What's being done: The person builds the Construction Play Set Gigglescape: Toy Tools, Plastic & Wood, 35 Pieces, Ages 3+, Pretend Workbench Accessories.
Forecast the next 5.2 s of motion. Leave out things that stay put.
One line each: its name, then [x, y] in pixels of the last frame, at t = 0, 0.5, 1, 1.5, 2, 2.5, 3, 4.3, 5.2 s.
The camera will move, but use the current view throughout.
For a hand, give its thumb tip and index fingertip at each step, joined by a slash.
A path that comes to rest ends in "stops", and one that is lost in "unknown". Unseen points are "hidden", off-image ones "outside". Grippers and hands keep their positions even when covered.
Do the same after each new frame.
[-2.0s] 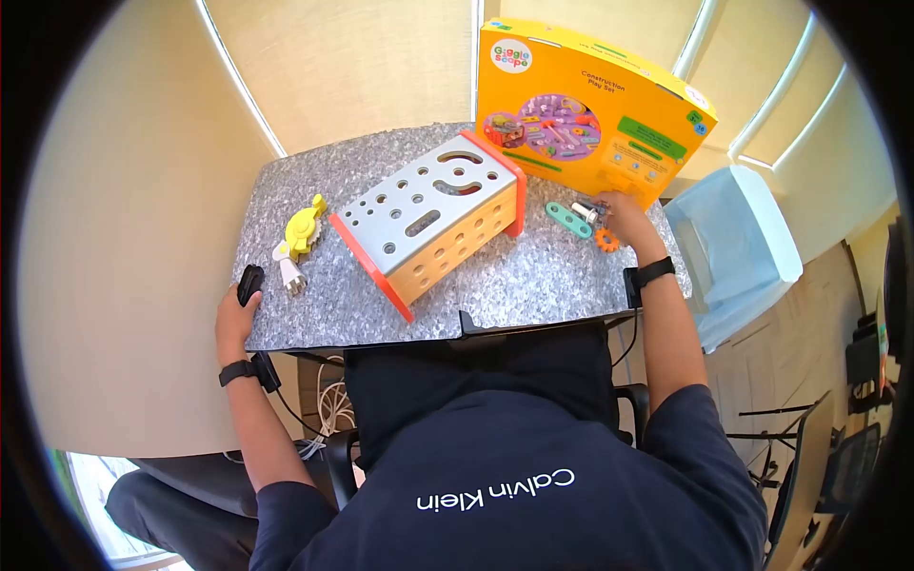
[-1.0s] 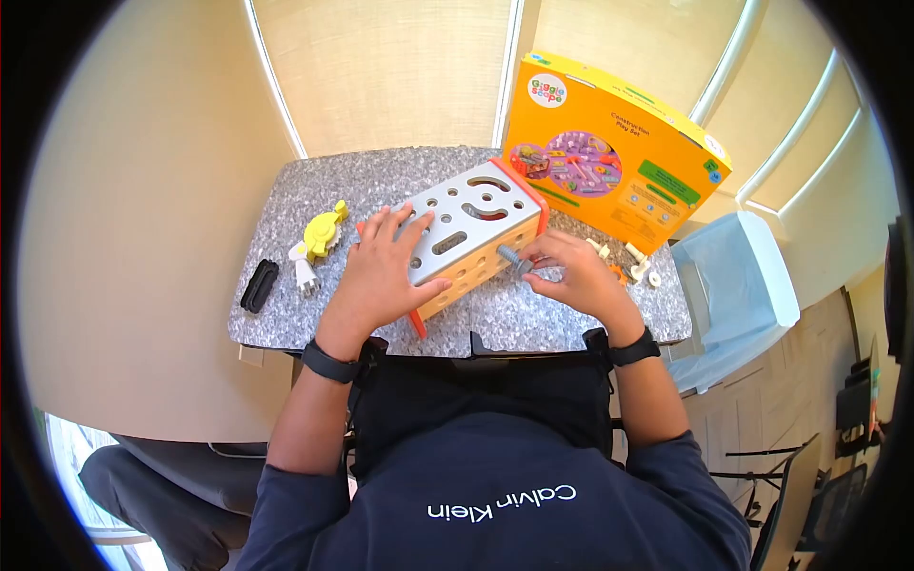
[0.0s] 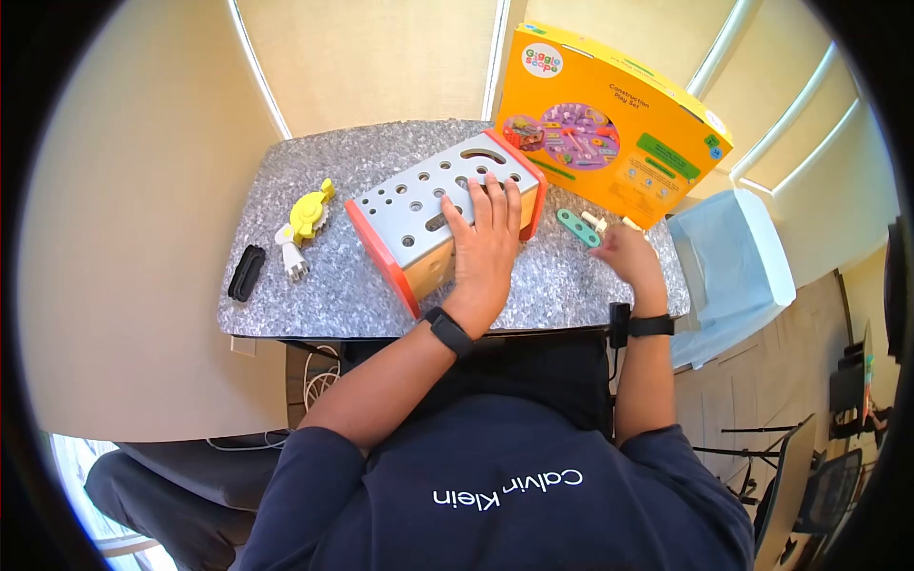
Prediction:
wooden toy toolbox with red ends: [448, 217] [447, 217] [444, 217] [432, 214] [433, 213] [469, 187] [473, 220] [479, 236] [479, 237]
grey toy nut: hidden hidden hidden [626, 239] [609, 217] [594, 206] [588, 222] [462, 195] [457, 203]
left hand: [496, 223]/[506, 178] [494, 219]/[504, 177] [494, 219]/[506, 178] [475, 227]/[492, 186] [469, 224]/[509, 186] [459, 187]/[406, 117] [437, 196]/[423, 141] [438, 167]/[441, 151] [439, 176]/[444, 160]
right hand: [591, 252]/[608, 247] [648, 257]/[662, 247] [652, 255]/[666, 247] [620, 243]/[624, 230] [609, 216]/[608, 204] [602, 206]/[594, 192] [591, 214]/[576, 204] [461, 208]/[460, 185] [457, 171]/[464, 222]

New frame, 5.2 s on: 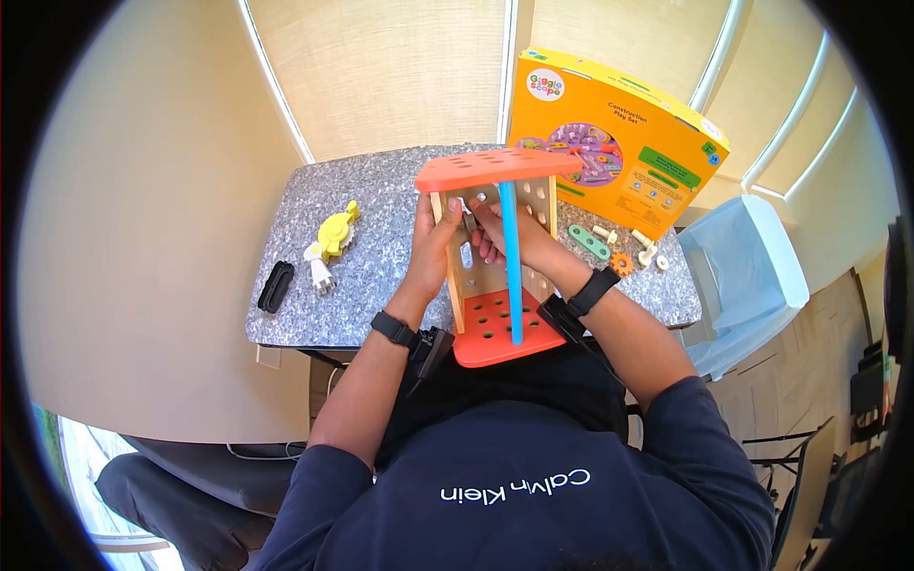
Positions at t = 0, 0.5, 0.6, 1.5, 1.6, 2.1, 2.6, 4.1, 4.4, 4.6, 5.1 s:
left hand: [453, 196]/[458, 182] [451, 193]/[451, 176] [450, 196]/[450, 177] [454, 205]/[449, 182] [454, 205]/[451, 183] [457, 208]/[453, 186] stops
right hand: [470, 192]/[479, 239] [469, 214]/[467, 208] [468, 211]/[468, 226] [466, 205]/[470, 231] [469, 206]/[467, 223] [467, 210]/[468, 226] [460, 209]/[461, 232] [461, 213]/[456, 224] [459, 209]/[467, 235] [461, 217]/[462, 224] [464, 210]/[458, 221]

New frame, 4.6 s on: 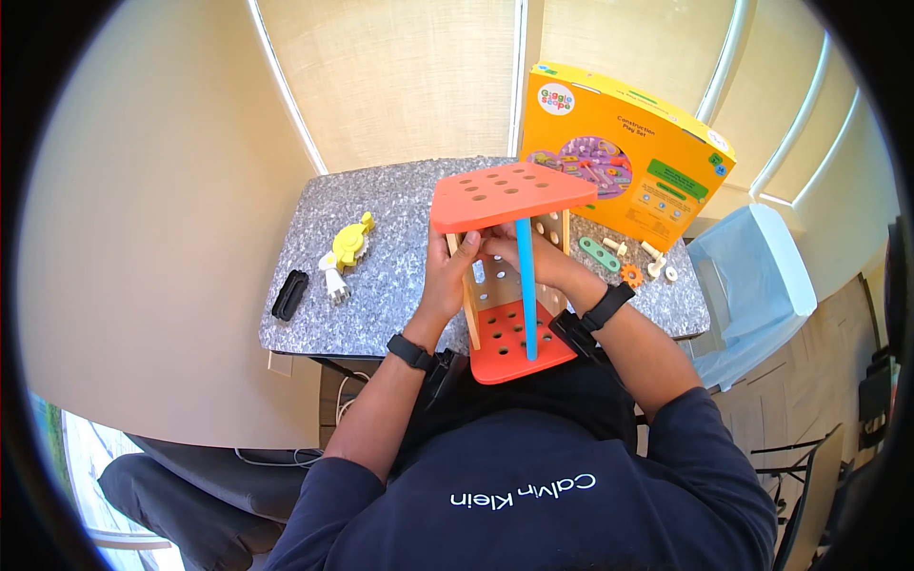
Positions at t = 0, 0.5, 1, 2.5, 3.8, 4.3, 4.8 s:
left hand: [472, 224]/[465, 202] [475, 227]/[469, 207] [476, 229]/[470, 209] [459, 227]/[473, 206] [462, 234]/[484, 224] stops
right hand: [474, 231]/[475, 237] [477, 224]/[472, 235] [472, 231]/[468, 240] [476, 235]/[467, 235] [470, 247]/[471, 255] [473, 260]/[471, 255] [470, 256]/[467, 250]

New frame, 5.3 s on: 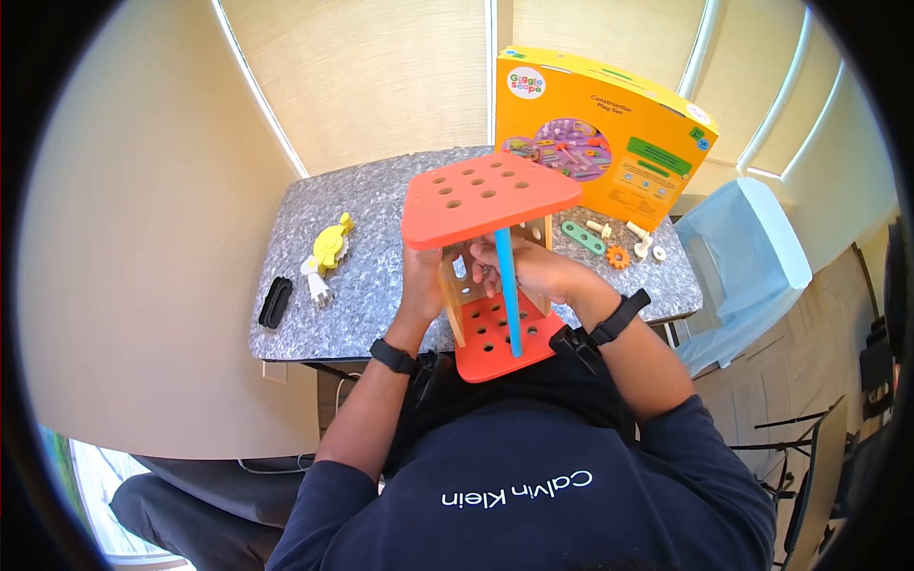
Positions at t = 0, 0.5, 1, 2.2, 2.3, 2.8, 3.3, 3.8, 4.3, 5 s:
wooden toy toolbox with red ends: [493, 261] [447, 221] [436, 212] [464, 223] [464, 223] [465, 225] [466, 224] [466, 224] [465, 223] [467, 212]
grey toy bolt: hidden [391, 227] hidden [505, 233] stops
orange toy gear: [617, 257] [617, 257] [617, 257] [617, 257] [617, 257] [617, 257] [617, 257] [617, 257] [618, 259] [495, 248]
long white toy bolt: [637, 231] [637, 231] [637, 231] [637, 231] [637, 231] [637, 231] [654, 217] [632, 228] [625, 245] [525, 255]
left hand: [431, 232]/[455, 213] [457, 231]/[388, 159] [471, 238]/[426, 174] [430, 265]/[403, 205] stops
right hand: [471, 242]/[466, 255] [518, 223]/[500, 200] [491, 236]/[500, 195] [562, 223]/[558, 206] [604, 207]/[608, 195] [651, 226]/[649, 220] [658, 223]/[657, 216] [626, 243]/[623, 231] [619, 270]/[626, 250] [507, 277]/[508, 227]

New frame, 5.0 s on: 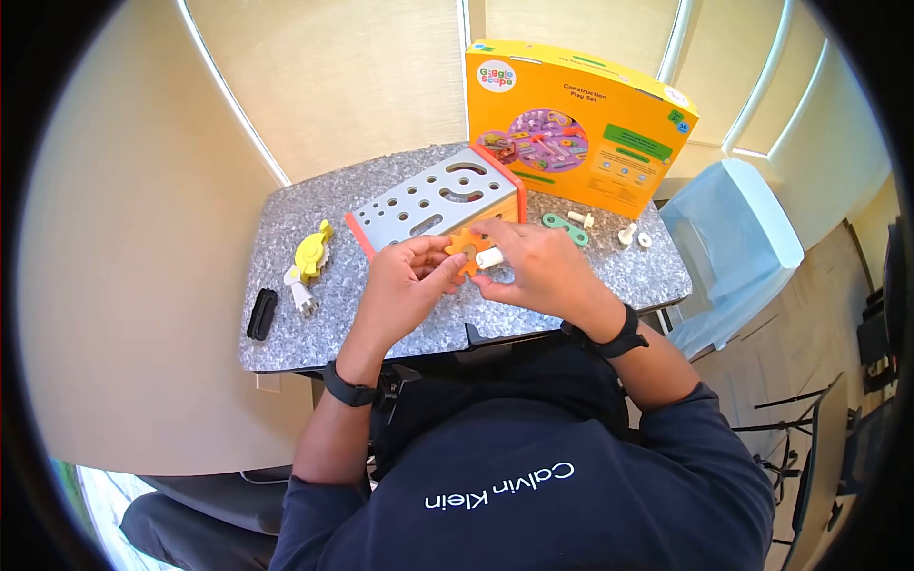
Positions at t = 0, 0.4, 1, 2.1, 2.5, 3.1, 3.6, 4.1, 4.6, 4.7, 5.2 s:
orange toy gear: [466, 250] [433, 249] [442, 253] stops
long white toy bolt: [490, 258] [488, 250] [476, 271] [452, 260] stops
left hand: [467, 257]/[456, 239] [428, 256]/[421, 248] [437, 251]/[425, 228] [439, 248]/[425, 230] [436, 248]/[425, 230] [436, 245]/[426, 226] [435, 244]/[425, 226] [431, 246]/[422, 226] [431, 261]/[429, 224] stops
right hand: [481, 278]/[479, 227] [493, 256]/[492, 233] [472, 279]/[480, 259] [451, 266]/[453, 231] [451, 258]/[443, 215] [452, 263]/[441, 214] [452, 261]/[436, 218] stops

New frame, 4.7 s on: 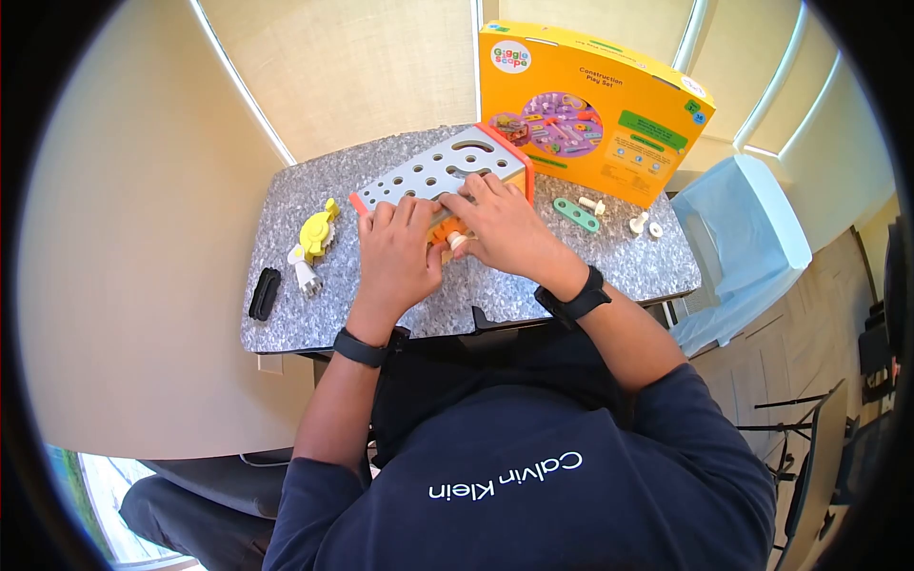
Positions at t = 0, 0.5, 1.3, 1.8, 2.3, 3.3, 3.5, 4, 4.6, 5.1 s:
left hand: [437, 242]/[436, 206] [438, 243]/[435, 209] [434, 242]/[433, 208] [438, 241]/[434, 209] [434, 242]/[433, 210] [434, 243]/[435, 208] [436, 243]/[434, 208] [440, 243]/[435, 208] [417, 281]/[401, 195] [420, 290]/[407, 201]
right hand: [458, 244]/[444, 199] [458, 245]/[443, 200] [460, 242]/[443, 199] [464, 231]/[446, 195] [463, 221]/[447, 196] [460, 217]/[449, 196] [460, 215]/[449, 196] [460, 217]/[449, 196] [604, 210]/[595, 194] [596, 207]/[593, 196]

